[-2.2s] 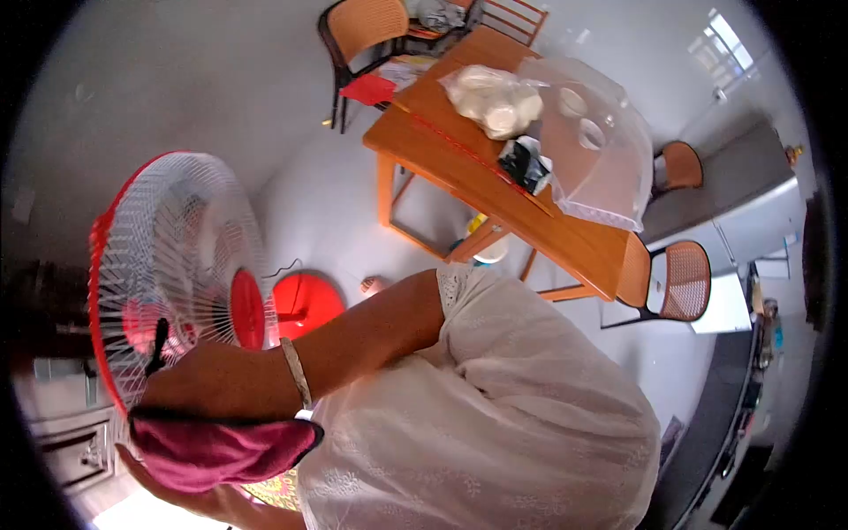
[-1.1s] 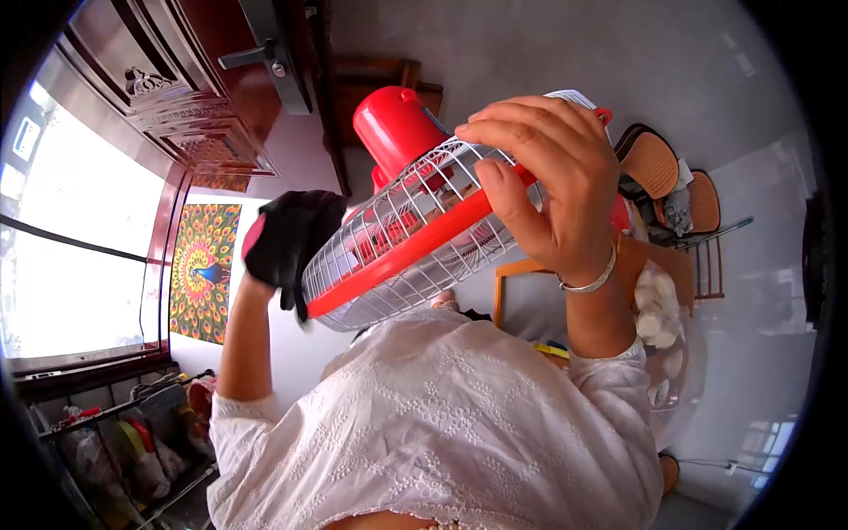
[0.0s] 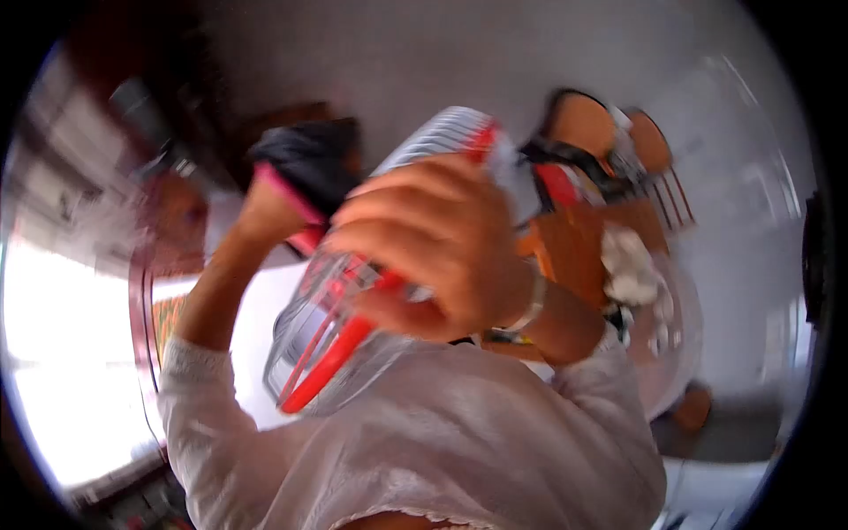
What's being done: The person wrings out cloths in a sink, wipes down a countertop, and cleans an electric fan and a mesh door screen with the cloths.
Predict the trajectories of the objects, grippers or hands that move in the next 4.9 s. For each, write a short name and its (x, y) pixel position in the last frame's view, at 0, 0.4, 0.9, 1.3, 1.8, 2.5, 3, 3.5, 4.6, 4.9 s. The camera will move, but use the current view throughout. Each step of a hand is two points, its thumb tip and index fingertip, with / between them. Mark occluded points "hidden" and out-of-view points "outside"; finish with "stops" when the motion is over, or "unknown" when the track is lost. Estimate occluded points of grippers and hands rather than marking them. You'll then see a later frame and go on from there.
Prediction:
pink and dark gray cloth: (307, 170) (262, 141) hidden hidden hidden hidden (292, 285) (253, 375) (401, 359) (435, 399)
red pedestal fan with white grille: (364, 285) (492, 212) (486, 212) (493, 214) (485, 203) (461, 196) (353, 286) (356, 291) (373, 295) (411, 268)
left hand: (341, 200)/(352, 188) (332, 245)/(336, 231) (345, 273)/(348, 261) (353, 269)/(355, 260) (347, 266)/(350, 257) (321, 263)/(326, 255) (293, 296)/(307, 293) (268, 407)/(255, 375) (393, 377)/(385, 351) (430, 402)/(433, 391)
right hand: (354, 306)/(358, 243) (402, 310)/(402, 249) (387, 312)/(386, 253) (391, 305)/(390, 246) (389, 291)/(388, 237) (387, 288)/(403, 242) (353, 238)/(336, 215) (374, 239)/(346, 223) (364, 324)/(363, 247) (474, 417)/(460, 402)

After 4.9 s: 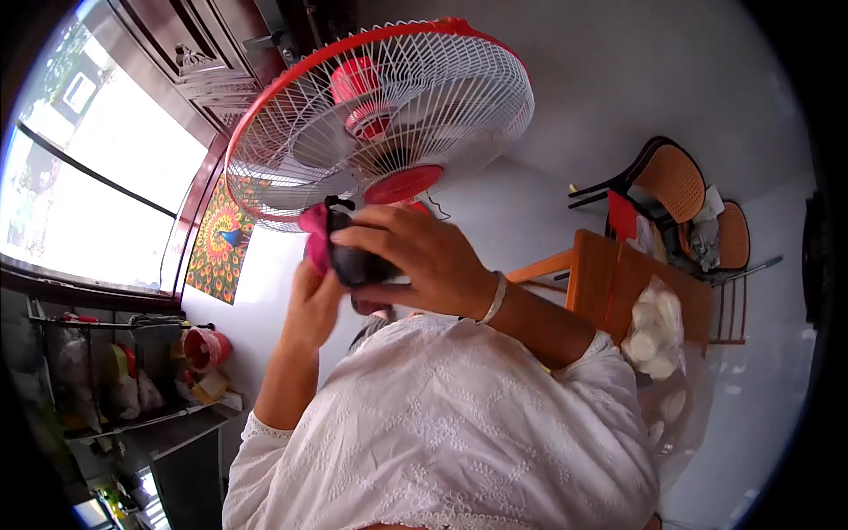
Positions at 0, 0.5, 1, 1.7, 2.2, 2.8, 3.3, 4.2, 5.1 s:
pink and dark gray cloth: (342, 246) (492, 188) (342, 215) (233, 376) (168, 407) (133, 327) (104, 330) (51, 319) (29, 318)
red pedestal fan with white grille: (384, 126) (384, 126) (365, 123) (346, 149) stops
left hand: (343, 259)/(355, 256) (254, 212)/(201, 157) (282, 182)/(232, 124) (225, 368)/(238, 350) (155, 411)/(154, 404) (128, 349)/(130, 343) (87, 336)/(88, 332) (52, 353)/(51, 346) (43, 322)/(37, 327)
right hand: (366, 291)/(346, 236) (509, 182)/(507, 174) (357, 213)/(354, 193) (196, 371)/(201, 374) (161, 398)/(162, 392) (125, 305)/(127, 307) (116, 311)/(112, 312) (43, 295)/(46, 311) (28, 315)/(25, 319)

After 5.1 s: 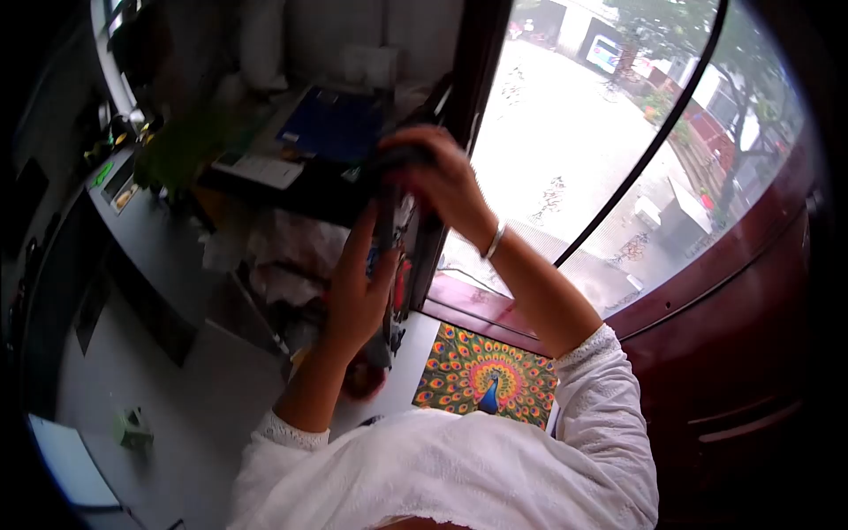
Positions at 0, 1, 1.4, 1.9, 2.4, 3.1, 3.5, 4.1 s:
pink and dark gray cloth: (401, 172) (344, 271) (364, 399) (495, 442) (534, 446) (533, 417) (539, 409) (540, 423)
dark red paneled door: (729, 417) (729, 417) (729, 417) (729, 417) outside (678, 517) (677, 514) (675, 508)
left hand: (393, 252)/(374, 205) (327, 242)/(325, 223) (390, 381)/(389, 368) (507, 446)/(512, 438) (538, 457)/(543, 446) (538, 426)/(539, 421) (540, 424)/(542, 420) (541, 434)/(547, 431)
right hand: (409, 168)/(396, 147) (430, 373)/(430, 351) (508, 449)/(509, 440) outside unknown

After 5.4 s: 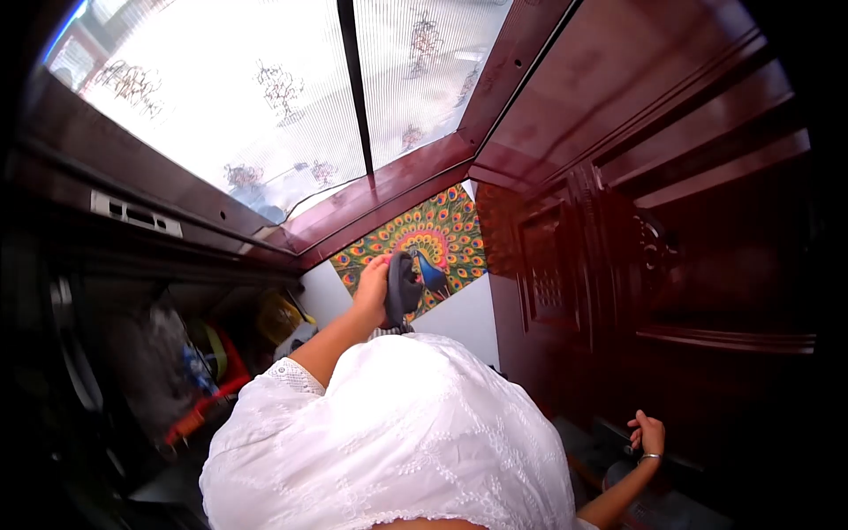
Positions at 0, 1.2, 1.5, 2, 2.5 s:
pink and dark gray cloth: (403, 288) (359, 23) (361, 9) (379, 5) (401, 3)
dark red paneled door: (649, 258) (612, 231) (600, 247) (557, 242) (546, 255)
striped mesh door screen: (338, 86) (319, 61) (369, 35) (413, 16) outside
left hand: (396, 265)/(403, 259) outside outside outside outside
right hand: (641, 411)/(632, 427) (607, 448)/(599, 463) (556, 474)/(555, 489) (432, 483)/(434, 486) (343, 456)/(340, 467)

